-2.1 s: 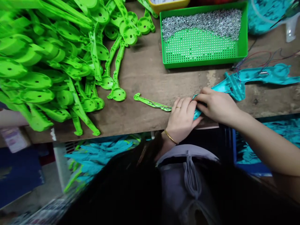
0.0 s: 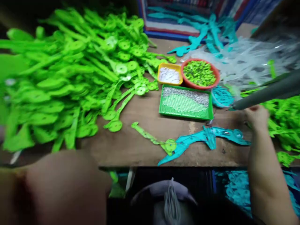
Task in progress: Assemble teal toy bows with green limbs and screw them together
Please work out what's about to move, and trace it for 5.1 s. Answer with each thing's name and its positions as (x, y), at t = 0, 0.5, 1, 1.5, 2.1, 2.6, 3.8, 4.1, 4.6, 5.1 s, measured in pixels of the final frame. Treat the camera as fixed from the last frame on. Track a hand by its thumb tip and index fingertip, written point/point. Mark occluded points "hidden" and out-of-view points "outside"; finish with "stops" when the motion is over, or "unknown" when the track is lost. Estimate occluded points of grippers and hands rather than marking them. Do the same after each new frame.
green limb half shell: (154, 139) (154, 139) (158, 143) (145, 135) (151, 138) (153, 141) (160, 145) stops
translucent plastic blade insert: hidden hidden hidden (148, 142) (143, 143) (148, 144) (153, 149) (154, 150) (154, 149) (152, 151)

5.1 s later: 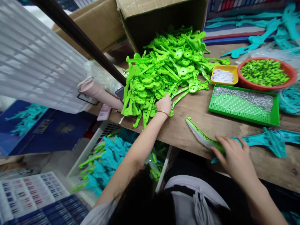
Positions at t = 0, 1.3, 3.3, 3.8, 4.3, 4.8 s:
teal toy bow body: (273, 139) (273, 139) (272, 135) (267, 131) stops
green limb half shell: (204, 135) (203, 133) (197, 135) (195, 134) (193, 133) (188, 128)
green limb cover half: (172, 97) (205, 127) (197, 133) (195, 132) (193, 130) (187, 126)
left hand: (166, 100)/(167, 98) (191, 123)/(188, 117) (196, 123)/(187, 117) unknown
right hand: (213, 148)/(215, 138) (214, 144)/(215, 137) (201, 140)/(209, 143) (202, 137)/(209, 142) (199, 135)/(206, 141) (188, 128)/(191, 132)

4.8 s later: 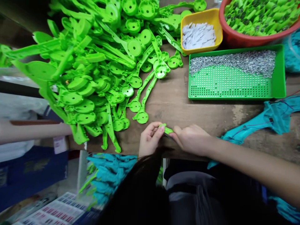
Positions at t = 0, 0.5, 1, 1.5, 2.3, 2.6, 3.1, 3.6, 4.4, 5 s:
teal toy bow body: (276, 116) (271, 116) (268, 111) (278, 128) (267, 146) (264, 151) (242, 139) (232, 140) (243, 142) (243, 142)
green limb half shell: (170, 133) (181, 135) (177, 139) (181, 133) (169, 128) (160, 120) (164, 121) stops
translucent plastic blade insert: (183, 142) (183, 142) (182, 141) (181, 140) (166, 133) (164, 130) (161, 126) stops
green limb cover half: (168, 130) (179, 132) (175, 136) (180, 130) (170, 127) (161, 119) (165, 120) stops
left hand: (167, 127)/(164, 126) (175, 132)/(169, 124) (186, 140)/(178, 134) (162, 117)/(163, 115) (191, 149)/(186, 148) (182, 138)/(177, 137) (206, 132)/(206, 132) (203, 135)/(207, 132) (221, 144)/(222, 135) (220, 145)/(221, 137)
right hand: (169, 136)/(175, 135) (190, 142)/(192, 141) (191, 144)/(190, 144) (191, 135)/(195, 133) (290, 125)/(272, 120) outside/(293, 131) (221, 134)/(215, 131) (228, 135)/(222, 132) (262, 129)/(260, 127) (262, 125)/(261, 123)

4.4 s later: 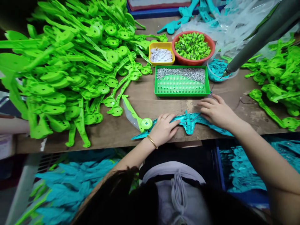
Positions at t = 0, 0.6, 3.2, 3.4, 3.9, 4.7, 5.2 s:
green limb half shell: (267, 110) (267, 110) (267, 110) (271, 111) (259, 118) (235, 116) (251, 116)
thin red LED wire: (241, 100) (242, 107) hidden (257, 155) (258, 144) (239, 136) (243, 130)
left hand: (178, 127)/(180, 122) (178, 128)/(179, 123) (256, 108)/(253, 109) (257, 103)/(257, 102) (236, 117)/(243, 112) (220, 132)/(219, 123) (255, 154)/(251, 138)
right hand: (201, 113)/(201, 113) (202, 112)/(203, 111) outside/(284, 167) (254, 150)/(241, 148) (235, 145)/(227, 140) (233, 137)/(226, 134) (238, 149)/(237, 143)

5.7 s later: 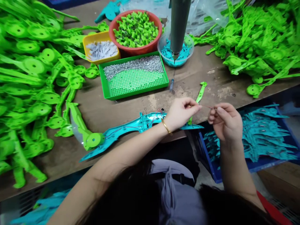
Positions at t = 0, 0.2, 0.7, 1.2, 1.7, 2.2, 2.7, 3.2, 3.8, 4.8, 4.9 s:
green limb half shell: (198, 100) (198, 100) (200, 92) (199, 92) (197, 93) (200, 101) (204, 100) (204, 102) (202, 103) (200, 104) (200, 104)
thin red LED wire: (206, 107) (203, 99) (201, 93) (200, 92) (199, 95) (197, 102) (196, 102) (198, 105) (195, 107) stops
left hand: (202, 108)/(199, 110) (200, 98)/(199, 101) (198, 103)/(196, 104) (197, 103)/(196, 105) (197, 103)/(197, 105) (188, 104)/(192, 97) (195, 102)/(195, 102) (195, 104)/(196, 106) (193, 109)/(194, 109) (191, 114)/(191, 112) (191, 113)/(191, 112)
right hand: (216, 109)/(216, 107) (211, 96)/(213, 93) (202, 91)/(203, 92) (202, 91)/(201, 92) (203, 95)/(199, 94) (204, 100)/(199, 94) (197, 107)/(194, 104) (200, 107)/(198, 102) (196, 110)/(195, 111) stops

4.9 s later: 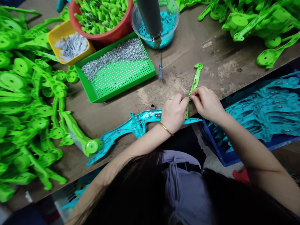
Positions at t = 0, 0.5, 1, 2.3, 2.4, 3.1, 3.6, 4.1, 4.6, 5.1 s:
left hand: (187, 103)/(187, 101) (185, 104)/(187, 101) (186, 104)/(188, 100) (188, 109)/(186, 105) stops
right hand: (192, 97)/(192, 99) (191, 98)/(190, 99) (199, 97)/(196, 95) (194, 97)/(193, 92) (192, 95)/(193, 93) (195, 94)/(194, 90) (194, 93)/(191, 89) (196, 96)/(191, 93) (195, 95)/(190, 93) (195, 89)/(195, 88)

